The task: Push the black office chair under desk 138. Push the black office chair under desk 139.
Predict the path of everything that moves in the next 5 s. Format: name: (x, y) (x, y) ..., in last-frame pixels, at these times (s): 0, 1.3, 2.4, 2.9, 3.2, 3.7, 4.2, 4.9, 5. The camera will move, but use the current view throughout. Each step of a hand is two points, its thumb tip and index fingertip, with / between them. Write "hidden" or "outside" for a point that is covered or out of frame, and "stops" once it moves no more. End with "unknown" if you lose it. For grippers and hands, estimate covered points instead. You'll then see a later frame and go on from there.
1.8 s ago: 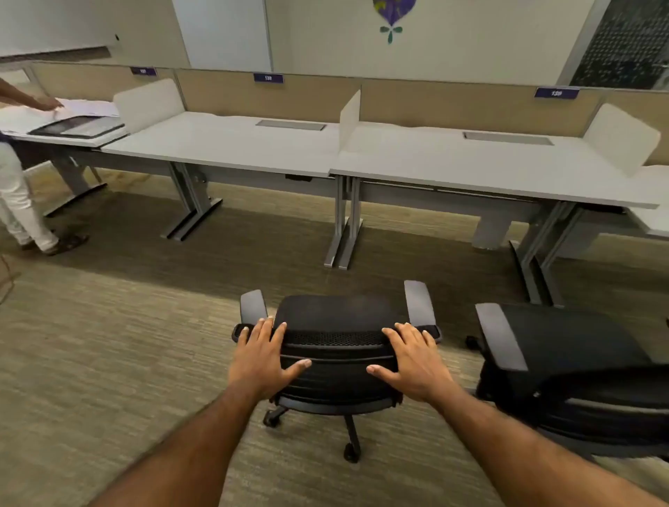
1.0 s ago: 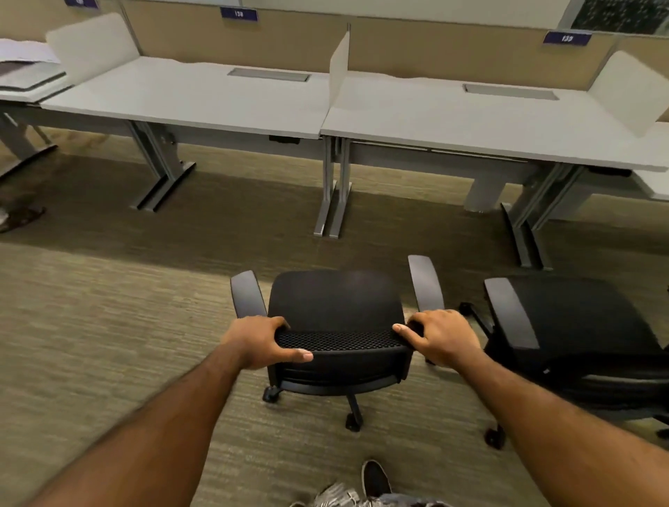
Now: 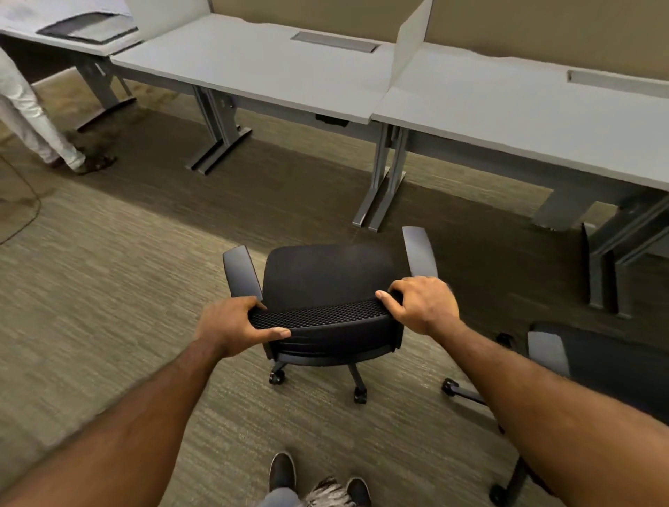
black mesh-back office chair: (329, 312) (269, 222) (247, 165) (243, 158) (242, 155) (244, 153) (287, 170) stops
left hand: (289, 330)/(265, 313) (204, 157)/(205, 159) (177, 88)/(184, 94) (164, 67)/(178, 75) (164, 64)/(177, 72) (166, 70)/(175, 70) (209, 126)/(222, 114) (251, 229)/(288, 222) (260, 249)/(301, 240)
right hand: (377, 289)/(395, 297) (255, 153)/(276, 154) (207, 89)/(235, 100) (193, 75)/(222, 88) (192, 72)/(222, 84) (198, 80)/(219, 77) (217, 131)/(246, 132) (255, 256)/(286, 269) (259, 278)/(291, 295)

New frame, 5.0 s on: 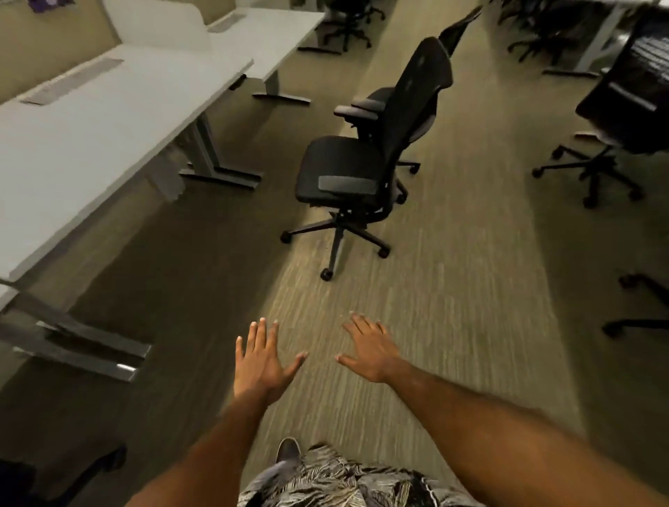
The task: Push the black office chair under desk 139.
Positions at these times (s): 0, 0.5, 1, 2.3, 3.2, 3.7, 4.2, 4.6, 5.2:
black mesh-back office chair: (366, 167) (366, 167) (366, 167) (422, 94) (437, 78) (421, 78) (395, 88) (368, 91) (303, 91)
left hand: (305, 351)/(275, 320) (397, 251)/(378, 226) (450, 154)/(429, 138) (453, 52)/(422, 50) (448, 60)/(424, 88) (433, 56)/(408, 87) (407, 63)/(385, 94) (375, 73)/(347, 92) (297, 76)/(270, 98)
right hand: (334, 353)/(343, 318) (424, 255)/(442, 235) (470, 179)/(485, 162) (448, 47)/(437, 35) (428, 49)/(423, 60) (409, 49)/(405, 60) (385, 58)/(378, 71) (370, 65)/(347, 76) (300, 71)/(291, 78)

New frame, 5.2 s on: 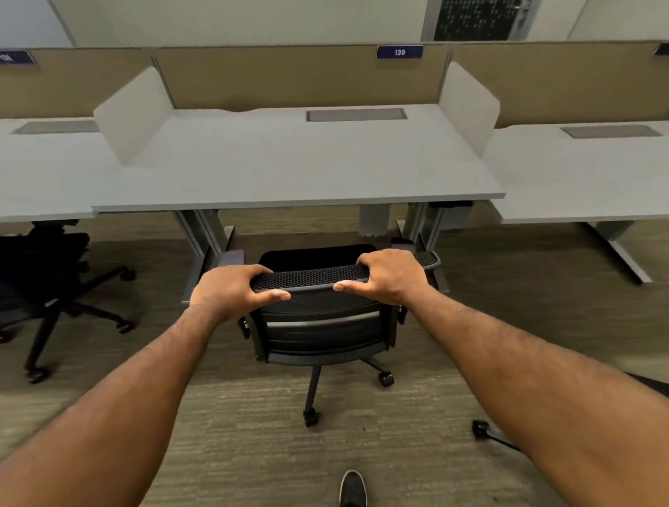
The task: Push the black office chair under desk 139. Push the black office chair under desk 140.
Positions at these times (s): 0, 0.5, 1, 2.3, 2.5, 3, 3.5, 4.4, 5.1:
black mesh-back office chair: (322, 308) (300, 249) (283, 218) (321, 270) stops
black mesh-back office chair: (643, 392) (643, 392) (643, 392) (643, 392) (643, 392) (643, 392) (643, 392) outside outside
left hand: (290, 290)/(276, 272) (274, 224)/(265, 214) (265, 194)/(255, 189) (353, 337)/(359, 311) (381, 391)/(396, 351) outside outside outside outside
right hand: (334, 285)/(368, 274) (310, 223)/(341, 221) (294, 189)/(330, 195) (383, 362)/(422, 353) (425, 433)/(472, 431) outside outside outside outside

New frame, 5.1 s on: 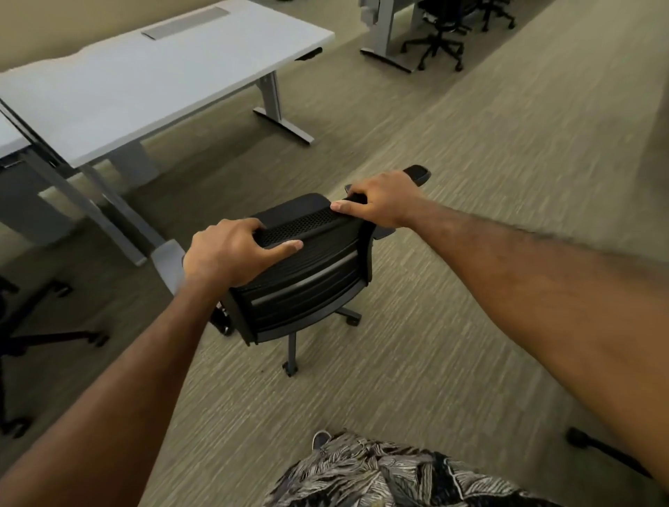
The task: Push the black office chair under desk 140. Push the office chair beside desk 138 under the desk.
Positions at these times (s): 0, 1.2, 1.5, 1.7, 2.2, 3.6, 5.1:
black mesh-back office chair: (301, 267) (300, 150) (288, 119) (282, 103) (281, 73) (280, 41) hidden
left hand: (302, 240)/(268, 236) (295, 89)/(262, 108) (288, 64)/(257, 79) (282, 49)/(251, 65) (283, 25)/(254, 49) (266, 86)/(238, 73) (11, 317)/outside
right hand: (333, 204)/(357, 206) (316, 82)/(320, 83) (305, 53)/(311, 60) (298, 41)/(305, 49) (295, 12)/(295, 24) (275, 76)/(266, 56) (28, 300)/outside

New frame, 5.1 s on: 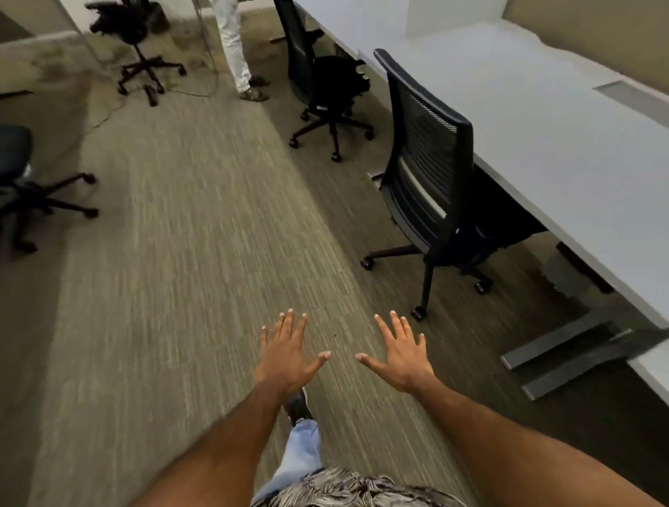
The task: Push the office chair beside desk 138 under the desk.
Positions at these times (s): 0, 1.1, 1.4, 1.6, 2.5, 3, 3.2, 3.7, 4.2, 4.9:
left hand: (328, 350)/(300, 311) (254, 121)/(250, 123) (243, 92)/(242, 96) (225, 75)/(228, 79) (239, 16)/(241, 11) outside outside outside outside outside
right hand: (358, 352)/(379, 312) (280, 135)/(294, 127) (266, 111)/(279, 106) (255, 99)/(270, 95) (258, 31)/(274, 31) outside/(290, 3) outside outside/(288, 3) outside/(288, 2) outside/(301, 1)

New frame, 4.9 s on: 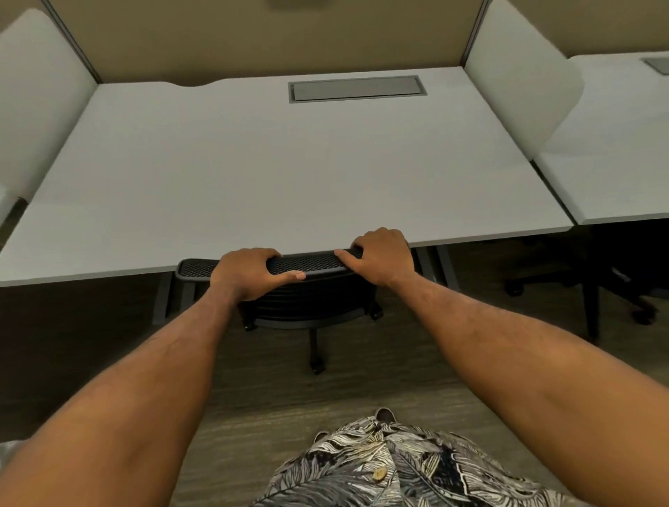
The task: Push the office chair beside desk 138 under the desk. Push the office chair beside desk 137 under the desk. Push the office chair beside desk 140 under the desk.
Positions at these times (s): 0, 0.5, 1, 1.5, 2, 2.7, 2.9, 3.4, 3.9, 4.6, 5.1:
black mesh-back office chair: (308, 287) (317, 288) (288, 263) (288, 263) (288, 263) hidden hidden hidden hidden hidden hidden
black mesh-back office chair: (622, 261) (622, 261) (622, 261) (622, 261) (622, 261) (622, 261) (622, 261) outside outside outside outside
left hand: (305, 273)/(282, 257) (302, 276)/(285, 256) (425, 368)/(416, 315) (642, 475)/(617, 400) outside outside outside outside outside outside outside
right hand: (336, 250)/(360, 256) (364, 273)/(378, 244) (467, 388)/(493, 354) outside outside outside outside outside outside outside outside

